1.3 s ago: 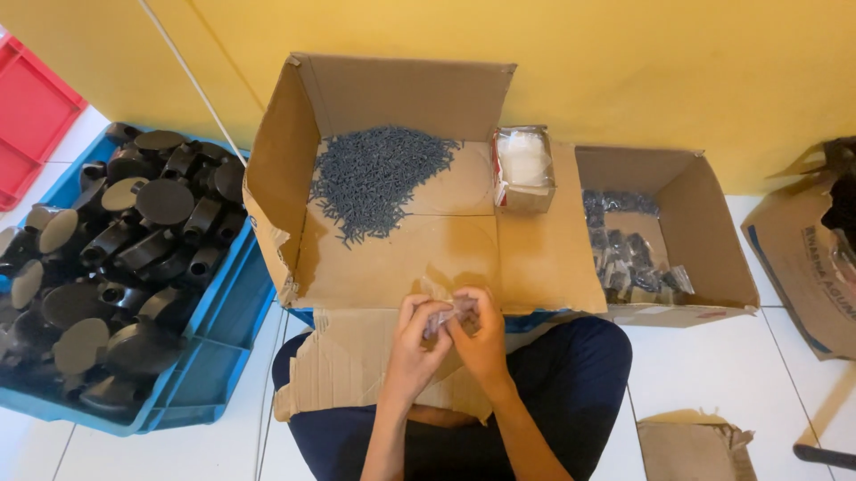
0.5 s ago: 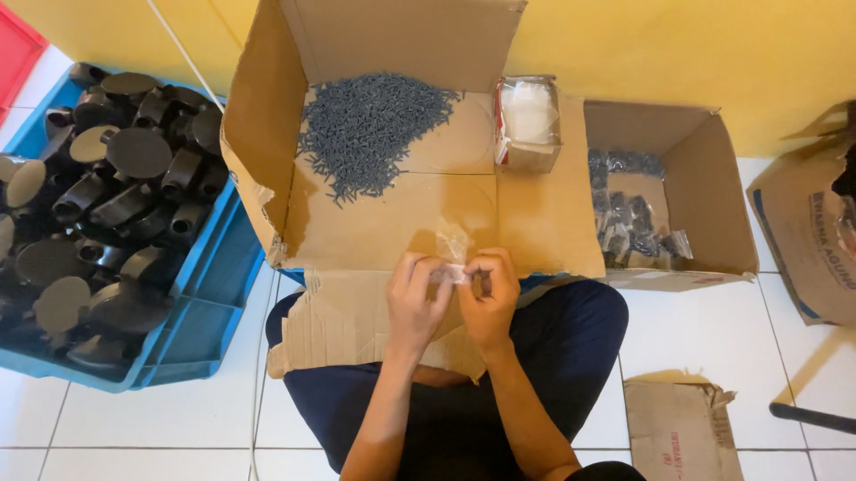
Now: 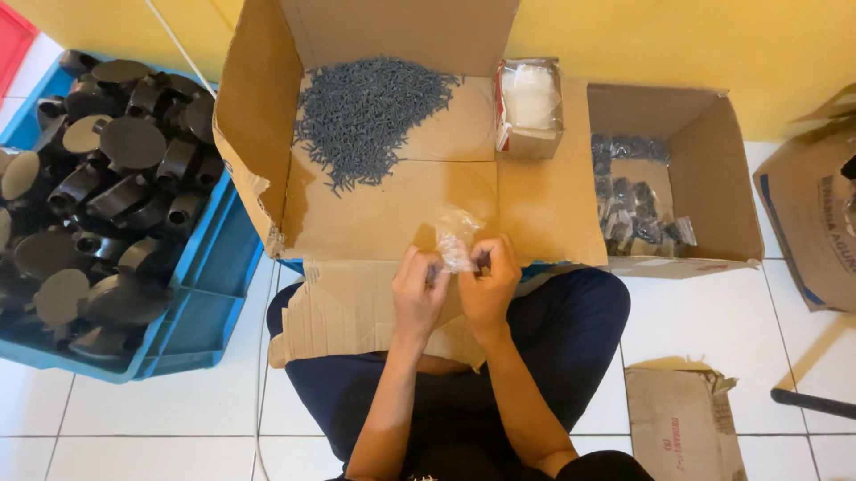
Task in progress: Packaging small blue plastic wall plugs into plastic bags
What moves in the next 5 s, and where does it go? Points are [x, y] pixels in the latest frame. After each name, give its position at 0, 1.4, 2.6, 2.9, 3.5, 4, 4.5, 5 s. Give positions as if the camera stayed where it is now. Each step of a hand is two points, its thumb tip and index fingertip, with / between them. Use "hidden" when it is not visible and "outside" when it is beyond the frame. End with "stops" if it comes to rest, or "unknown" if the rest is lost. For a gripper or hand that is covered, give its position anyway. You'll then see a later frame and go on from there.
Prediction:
small clear plastic bag of wall plugs: [455, 257] [434, 251] [430, 235] [428, 225] [430, 227] [429, 235] [433, 228] [432, 193]
left hand: [443, 263]/[440, 269] [426, 251]/[420, 263] [419, 233]/[421, 226] [424, 226]/[426, 218] [424, 231]/[418, 217] [424, 243]/[411, 221] [420, 237]/[420, 228] [421, 205]/[425, 183]
right hand: [464, 243]/[475, 258] [445, 261]/[450, 252] [437, 244]/[441, 241] [431, 224]/[441, 231] [435, 230]/[443, 233] [438, 242]/[447, 239] [439, 227]/[441, 226] [439, 199]/[439, 184]

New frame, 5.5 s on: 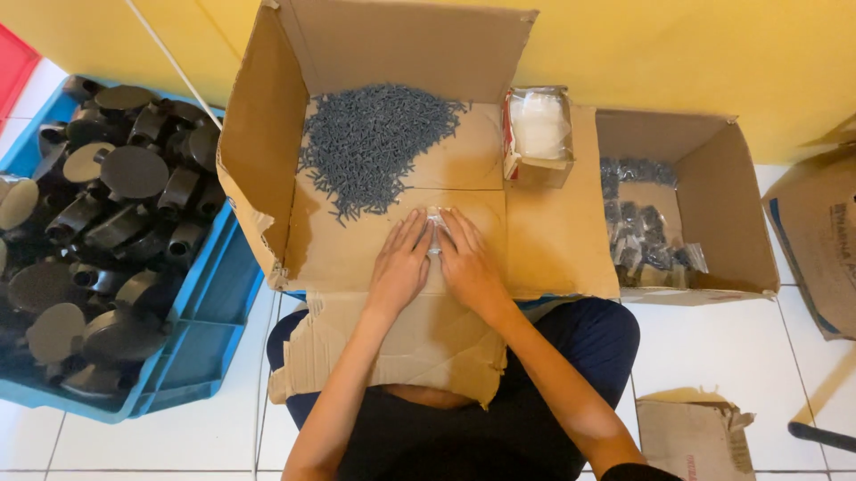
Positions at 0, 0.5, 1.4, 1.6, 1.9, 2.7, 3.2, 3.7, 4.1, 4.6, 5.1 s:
small clear plastic bag of wall plugs: [435, 234] [436, 240] [436, 242] [436, 245] [435, 245] [433, 241] [438, 243] [438, 242] [440, 242] [448, 261] [447, 284]
left hand: [424, 256]/[432, 224] [429, 265]/[431, 219] [426, 254]/[430, 220] [425, 257]/[430, 220] [424, 257]/[429, 221] [441, 242]/[427, 206] [435, 246]/[433, 207] [438, 259]/[437, 247] [435, 255]/[434, 251] [438, 267]/[440, 245] [441, 280]/[435, 266]
right hand: [442, 253]/[436, 230] [434, 277]/[438, 222] [430, 282]/[433, 224] [427, 283]/[431, 222] [432, 283]/[434, 225] [423, 296]/[431, 232] [437, 266]/[432, 238] [452, 253]/[442, 242] [448, 253]/[445, 243] [460, 252]/[459, 250] [457, 282]/[460, 284]

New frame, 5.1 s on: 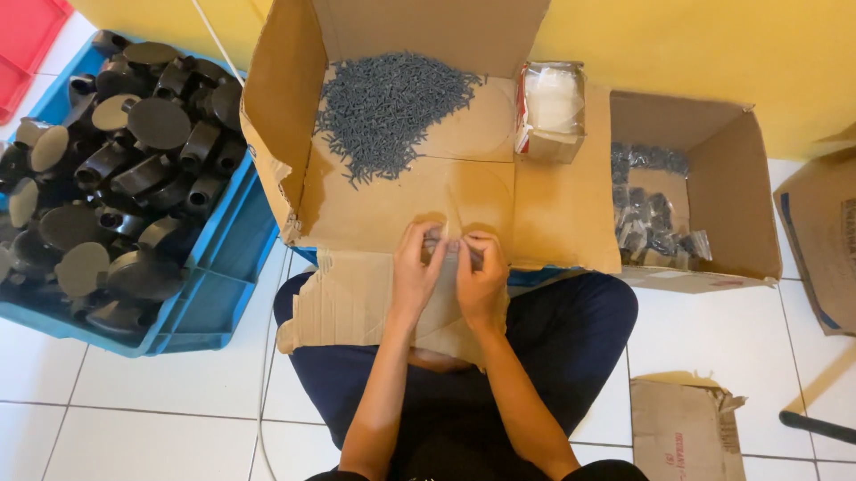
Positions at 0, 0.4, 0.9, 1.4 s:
small clear plastic bag of wall plugs: [452, 243] [453, 244] [466, 247] [472, 246]
left hand: [446, 240]/[441, 226] [450, 244]/[445, 235] [452, 256]/[460, 230] [460, 248]/[465, 222]

